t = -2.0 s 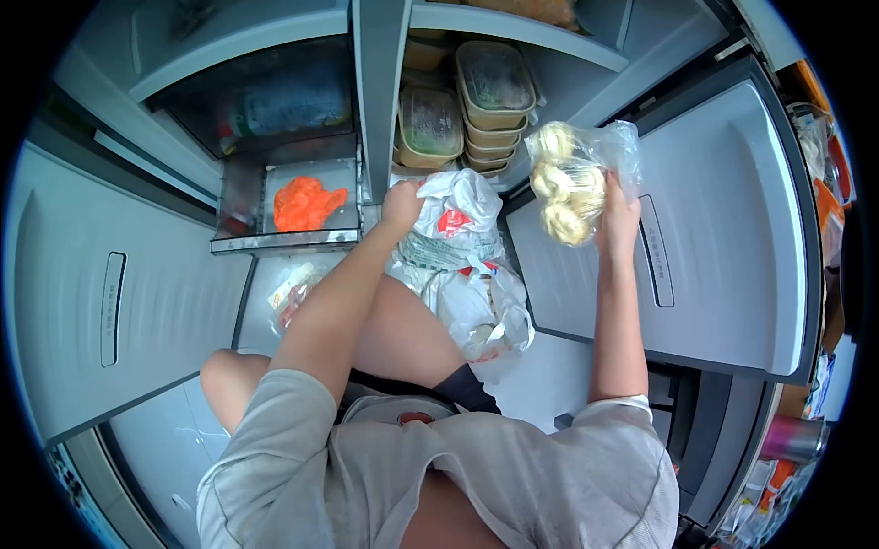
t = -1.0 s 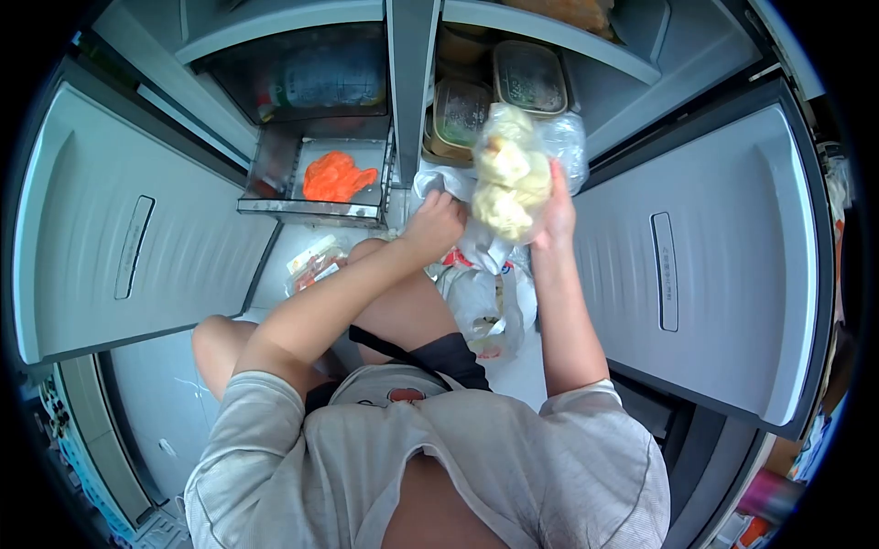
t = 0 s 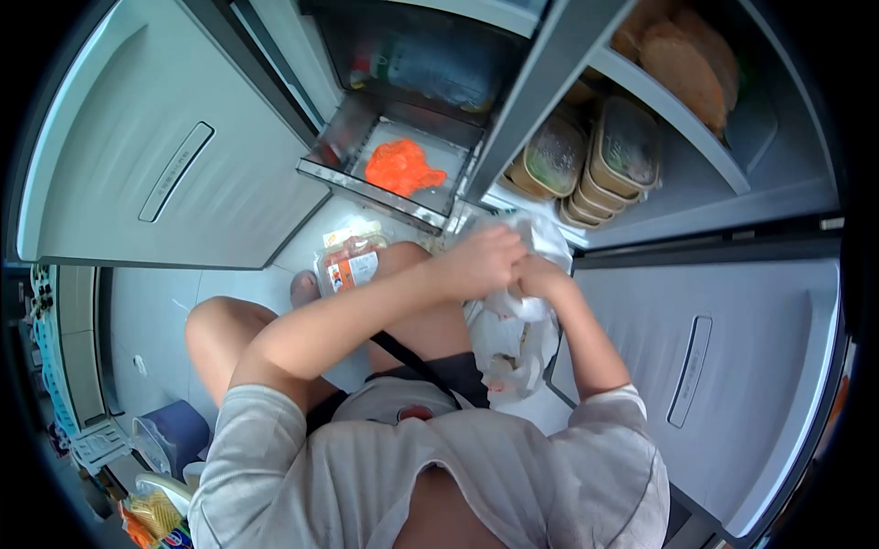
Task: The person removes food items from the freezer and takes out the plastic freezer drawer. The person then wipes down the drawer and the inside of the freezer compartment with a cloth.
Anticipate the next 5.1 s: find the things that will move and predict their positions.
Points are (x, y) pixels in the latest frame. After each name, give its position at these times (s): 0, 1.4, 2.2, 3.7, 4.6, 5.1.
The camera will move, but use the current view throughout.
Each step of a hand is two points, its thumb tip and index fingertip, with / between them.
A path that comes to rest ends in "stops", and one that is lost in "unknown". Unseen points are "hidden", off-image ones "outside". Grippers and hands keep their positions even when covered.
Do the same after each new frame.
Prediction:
white plastic bag with red logo: (536, 248) (322, 154) (322, 154) (322, 154) hidden hidden
orange plastic bag: (401, 167) (259, 157) (192, 248) hidden hidden hidden
left hand: (502, 278)/(509, 269) (306, 312)/(316, 276) (310, 303)/(317, 294) unknown
right hand: (518, 278)/(517, 275) (326, 165)/(335, 148) (376, 208)/(380, 188) unknown

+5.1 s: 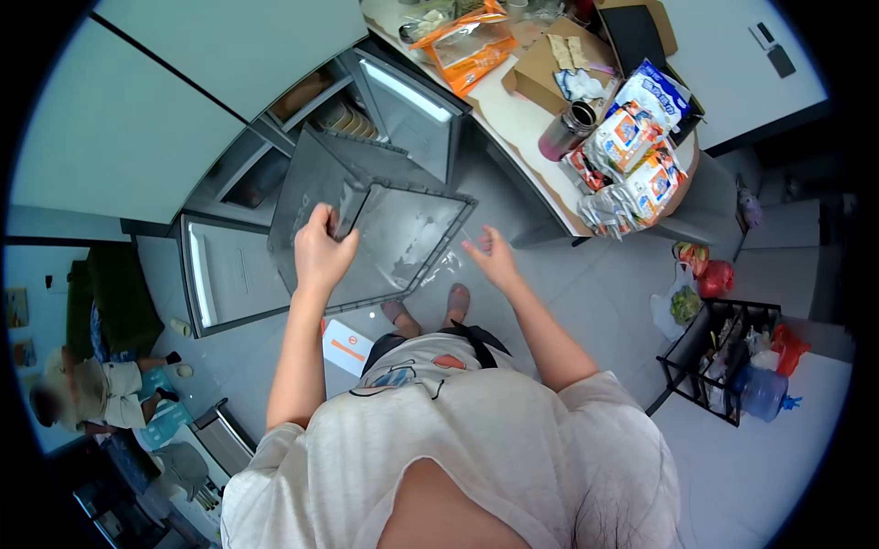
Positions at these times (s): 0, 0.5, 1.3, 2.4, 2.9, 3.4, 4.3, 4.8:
clear plastic freezer drawer: (365, 222) (425, 243) (337, 123) (421, 155) (539, 276) (593, 317) (617, 336) (657, 336)
white cloth with blue trim: (580, 85) (580, 85) (577, 89) (362, 94) (507, 126) (546, 166) (606, 233) (594, 277)
left hand: (349, 229)/(331, 226) (352, 219)/(340, 225) (299, 108)/(270, 121) (354, 58)/(346, 86) (525, 124)/(511, 154) (643, 190)/(634, 180) (694, 244)/(679, 218) (742, 246)/(733, 177)
right hand: (464, 245)/(483, 227) (513, 239)/(519, 221) (585, 89)/(600, 88) (363, 114)/(355, 92) (498, 152)/(508, 124) (536, 174)/(544, 151) (602, 241)/(618, 229) (603, 266)/(619, 258)

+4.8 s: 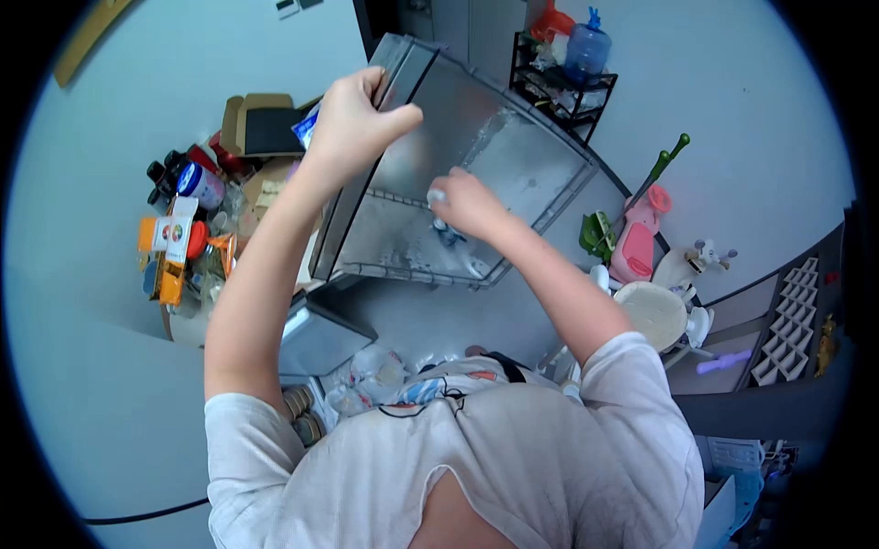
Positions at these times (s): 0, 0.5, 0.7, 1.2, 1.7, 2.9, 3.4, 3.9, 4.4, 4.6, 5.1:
clear plastic freezer drawer: (450, 172) (479, 129) (498, 109) (572, 62) (576, 50) (571, 41) (605, 46) (615, 44) (623, 47) (630, 51) (627, 57)
white cloth with blue trim: (442, 213) (535, 141) (540, 101) (555, 82) (568, 84) (581, 62) (591, 75) (598, 33) (565, 39) (596, 45) (590, 43)
left hand: (408, 111)/(370, 114) (431, 86)/(422, 84) (473, 73)/(461, 73) (565, 50)/(553, 48) (571, 35)/(555, 34) (564, 20)/(547, 22) (592, 23)/(577, 25) (594, 10)/(590, 13) (597, 9)/(595, 11) (603, 12)/(602, 15) (600, 17)/(598, 22)
right hand: (437, 205)/(434, 191) (539, 150)/(531, 130) (542, 115)/(541, 91) (559, 90)/(558, 75) (570, 90)/(568, 81) (576, 74)/(578, 69) (593, 82)/(588, 75) (597, 46)/(594, 36) (570, 46)/(569, 33) (579, 36)/(579, 27) (591, 31)/(594, 28)

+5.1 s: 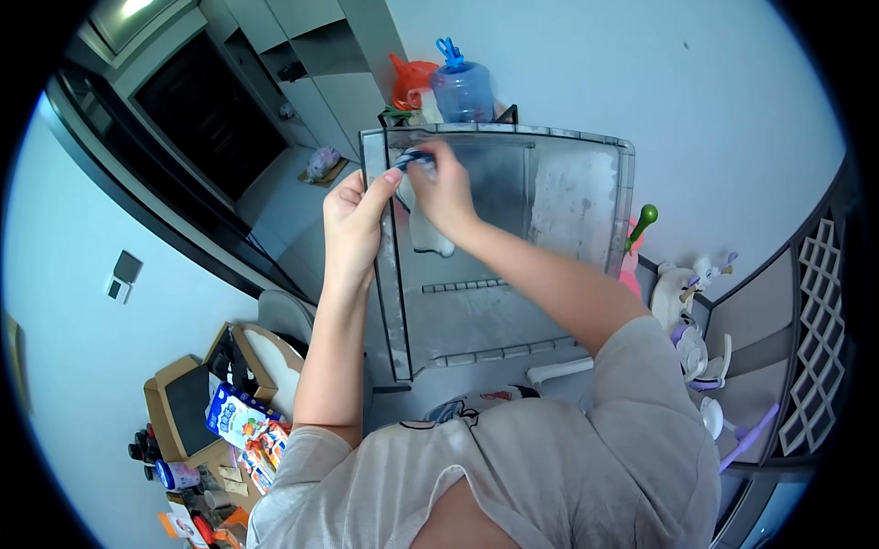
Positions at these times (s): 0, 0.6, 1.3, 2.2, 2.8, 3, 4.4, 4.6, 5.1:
clear plastic freezer drawer: (497, 244) (502, 237) (512, 251) (495, 237) (512, 253) (505, 246) (509, 260) (502, 257) (495, 260)
white cloth with blue trim: (422, 199) (416, 195) (427, 170) (409, 173) (425, 226) (431, 177) (439, 225) (439, 271) (461, 229)
left hand: (390, 170)/(396, 182) (376, 156)/(406, 169) (407, 179)/(420, 204) (352, 161)/(383, 171) (402, 178)/(422, 196) (392, 169)/(417, 184) (419, 179)/(430, 198) (408, 171)/(412, 194) (433, 189)/(423, 204)
right hand: (413, 170)/(416, 153) (424, 150)/(419, 146) (414, 158)/(412, 157) (407, 177)/(407, 160) (419, 188)/(416, 165) (431, 188)/(424, 154) (446, 192)/(446, 163) (442, 245)/(430, 230) (443, 194)/(429, 171)

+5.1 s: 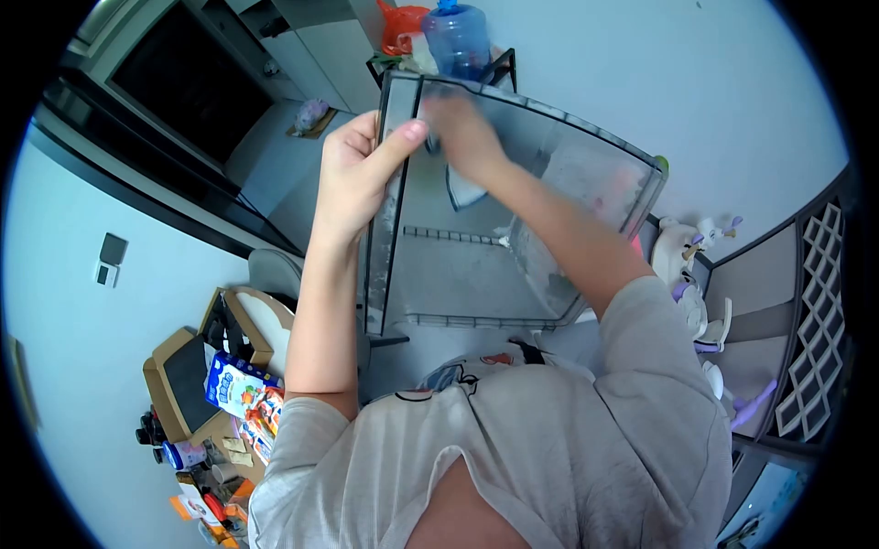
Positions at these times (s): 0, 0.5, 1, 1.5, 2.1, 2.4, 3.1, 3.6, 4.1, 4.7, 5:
clear plastic freezer drawer: (501, 206) (495, 184) (491, 173) (497, 152) (485, 133) (490, 142) (462, 163) (460, 124) (523, 107) (471, 49) (469, 43)
white cloth with blue trim: (457, 172) (428, 210) (453, 177) (393, 178) (417, 69) (433, 107) (472, 168) (541, 126) (598, 177) (547, 115) (550, 106)
left hand: (425, 122)/(413, 140) (438, 108)/(436, 92) (452, 98)/(450, 80) (408, 57)/(413, 46) (405, 33)/(410, 25) (408, 32)/(407, 33) (454, 64)/(438, 65) (426, 85)/(390, 90) (465, 87)/(447, 95) (435, 54)/(411, 56) (423, 99)/(415, 82)
right hand: (437, 134)/(420, 109) (407, 163)/(396, 151) (405, 178)/(395, 167) (414, 161)/(400, 140) (431, 83)/(414, 62) (447, 97)/(433, 83) (492, 142)/(479, 132) (586, 126)/(570, 113) (592, 148)/(602, 143) (546, 84)/(553, 90) (539, 78)/(539, 73)

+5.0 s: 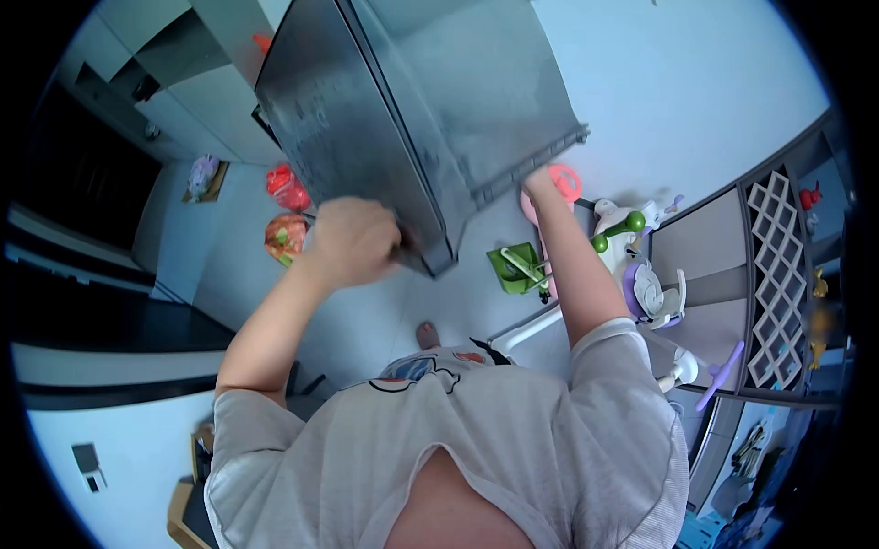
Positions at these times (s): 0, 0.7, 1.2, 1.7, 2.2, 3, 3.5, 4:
clear plastic freezer drawer: (419, 117) (497, 129) (556, 71) (566, 74) (585, 79) (547, 2) (550, 1) (505, 9)
white cloth with blue trim: (526, 184) (544, 164) (573, 173) (584, 114) (564, 141) (609, 143) (511, 67) (476, 231)
left hand: (393, 257)/(380, 243) (413, 246)/(403, 244) (487, 148)/(484, 126) (468, 64)/(461, 54) (482, 124)/(476, 119) (420, 31)/(404, 44) (424, 114)/(404, 102) (339, 89)/(312, 92)
right hand: (502, 138)/(498, 127) (564, 139)/(566, 130) (596, 141)/(590, 143) (576, 114)/(591, 107) (529, 129)/(529, 113) (591, 140)/(599, 131) (454, 52)/(461, 31) (475, 250)/(474, 236)

